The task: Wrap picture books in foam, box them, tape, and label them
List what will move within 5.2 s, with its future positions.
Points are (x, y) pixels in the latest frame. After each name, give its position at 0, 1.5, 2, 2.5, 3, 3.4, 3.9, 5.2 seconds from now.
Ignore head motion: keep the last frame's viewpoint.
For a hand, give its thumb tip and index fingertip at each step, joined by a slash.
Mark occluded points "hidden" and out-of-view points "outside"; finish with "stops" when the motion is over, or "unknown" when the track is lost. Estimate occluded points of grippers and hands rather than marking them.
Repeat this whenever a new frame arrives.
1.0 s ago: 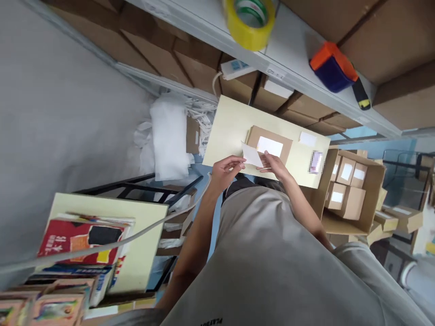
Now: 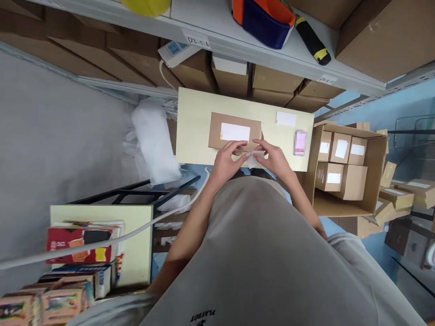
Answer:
white adhesive label: (249, 159) (233, 142) (235, 134) stops
left hand: (249, 154)/(248, 145) (218, 139)/(217, 140) (221, 130)/(220, 131) stops
right hand: (254, 155)/(250, 142) (247, 141)/(249, 145) (246, 132)/(251, 136) (247, 132)/(251, 136) (247, 132)/(251, 136) (247, 130)/(251, 135) (247, 131)/(251, 135) (248, 129)/(253, 129)

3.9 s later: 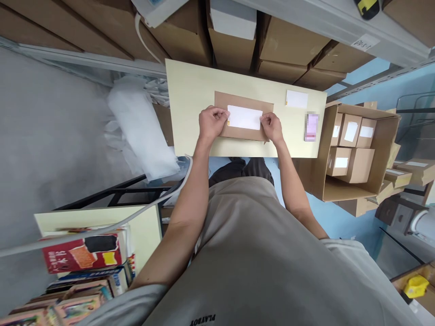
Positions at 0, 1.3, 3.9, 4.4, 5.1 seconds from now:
white adhesive label: (245, 118) (245, 118) (245, 118) (285, 129) (376, 177)
small cardboard box: (244, 116) (244, 116) (244, 118) (272, 130) (357, 174)
left hand: (228, 113)/(226, 115) (231, 113)/(228, 113) (231, 138)/(217, 118) (258, 145)/(245, 132) (344, 175)/(340, 164)
right hand: (257, 114)/(261, 119) (259, 112)/(263, 111) (271, 135)/(271, 134) (295, 146)/(294, 147) (363, 193)/(356, 193)

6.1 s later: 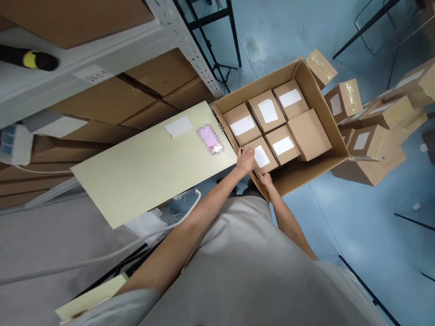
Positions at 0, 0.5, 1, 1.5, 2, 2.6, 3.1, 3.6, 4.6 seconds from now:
white adhesive label: (261, 157) (246, 160) hidden hidden hidden hidden hidden hidden hidden
orange and blue tape dispenser: outside outside outside outside outside outside (4, 181) (35, 174) (158, 163)
empty tape core: hidden hidden hidden hidden outside (2, 196) (12, 191) (29, 192) (31, 200)
left hand: (253, 161)/(253, 151) (181, 165)/(184, 157) outside outside outside/(4, 201) outside/(24, 201) outside/(29, 203) (15, 204)/(30, 205) (25, 209)/(37, 208)

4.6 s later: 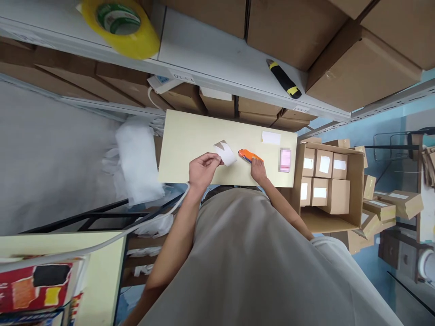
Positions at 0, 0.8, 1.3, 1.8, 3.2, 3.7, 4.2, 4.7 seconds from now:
empty tape core: (224, 153) (250, 158) (269, 143) (261, 73) (258, 67) stops
yellow tape roll: (120, 27) (120, 27) (120, 27) (120, 27) (213, 152) (242, 162) (253, 169) (260, 172)
left hand: (220, 157)/(219, 159) (247, 162)/(244, 164) (259, 157)/(257, 150) (234, 128)/(232, 113) (195, 159)/(194, 134) (225, 150)/(227, 153) (254, 163)/(252, 162) (260, 164)/(257, 166)
right hand: (252, 165)/(250, 159) (256, 162)/(254, 163) (270, 152)/(268, 151) (263, 82)/(259, 79) (217, 169)/(216, 158) (250, 180)/(247, 172) (251, 170)/(249, 167) (257, 175)/(256, 169)

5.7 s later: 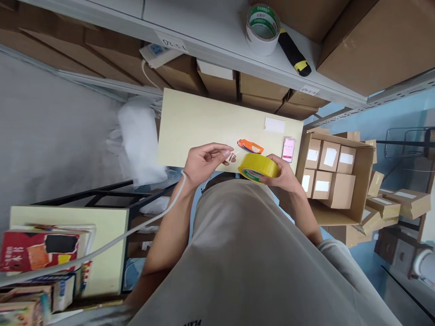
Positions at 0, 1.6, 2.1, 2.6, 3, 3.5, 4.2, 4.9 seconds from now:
yellow tape roll: (258, 168) (233, 167) (246, 166) (223, 140) (219, 138) (222, 140) stops
left hand: (232, 152)/(231, 150) (223, 156)/(223, 159) (215, 153)/(213, 154) (174, 146)/(175, 149) (176, 153)/(177, 154) (179, 155)/(179, 156) stops
right hand: (256, 180)/(260, 166) (225, 183)/(235, 177) (242, 176)/(245, 174) (214, 150)/(218, 143) (209, 145)/(214, 141) (222, 144)/(226, 140) (252, 154)/(254, 153) (254, 150)/(255, 153)

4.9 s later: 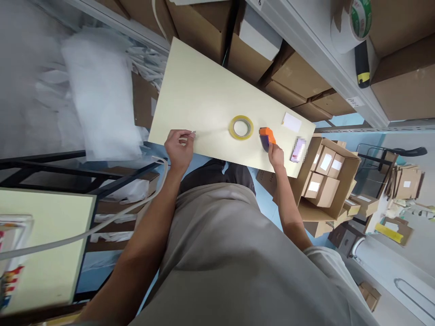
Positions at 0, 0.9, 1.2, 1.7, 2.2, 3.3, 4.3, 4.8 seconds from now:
orange and blue tape dispenser: (267, 139) (267, 141) (268, 138) (235, 137) (237, 136) (308, 159) (326, 171) (316, 165)
yellow tape roll: (241, 128) (241, 128) (241, 128) (241, 128) (241, 128) (291, 156) (336, 150) (326, 142)
left hand: (193, 134)/(191, 135) (192, 129)/(190, 131) (192, 130)/(191, 131) (191, 131)/(191, 132) (190, 132)/(189, 133) outside unknown
right hand: (270, 145)/(268, 149) (269, 147)/(271, 146) (265, 146)/(266, 146) (244, 143)/(240, 144) (248, 140)/(242, 133) (305, 185)/(287, 164) (324, 184)/(320, 165) (312, 179)/(309, 156)

